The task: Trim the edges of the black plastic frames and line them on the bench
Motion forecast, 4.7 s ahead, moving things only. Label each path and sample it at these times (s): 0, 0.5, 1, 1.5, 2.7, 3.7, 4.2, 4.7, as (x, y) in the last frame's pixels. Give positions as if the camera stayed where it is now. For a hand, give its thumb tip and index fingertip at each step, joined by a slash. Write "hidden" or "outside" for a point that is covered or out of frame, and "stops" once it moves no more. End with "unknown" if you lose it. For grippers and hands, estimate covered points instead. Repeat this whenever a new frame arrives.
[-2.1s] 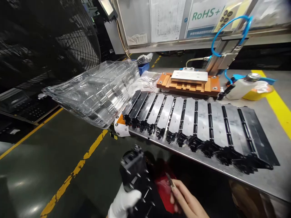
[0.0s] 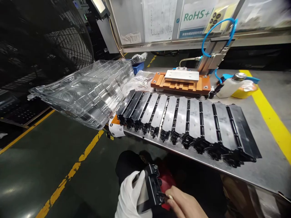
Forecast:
black plastic frame: (148, 189) (144, 181) (128, 182) (129, 182) (131, 183) (130, 181) (135, 184) (136, 178)
small metal trimming knife: hidden (168, 182) (158, 190) (165, 180) (167, 182) (161, 186) (161, 183) (162, 180)
left hand: (141, 199)/(141, 173) (136, 191)/(140, 168) (127, 184)/(144, 166) (129, 183)/(146, 167) (128, 192)/(149, 175) (129, 184)/(147, 167) (129, 175)/(127, 157) (138, 188)/(144, 185)

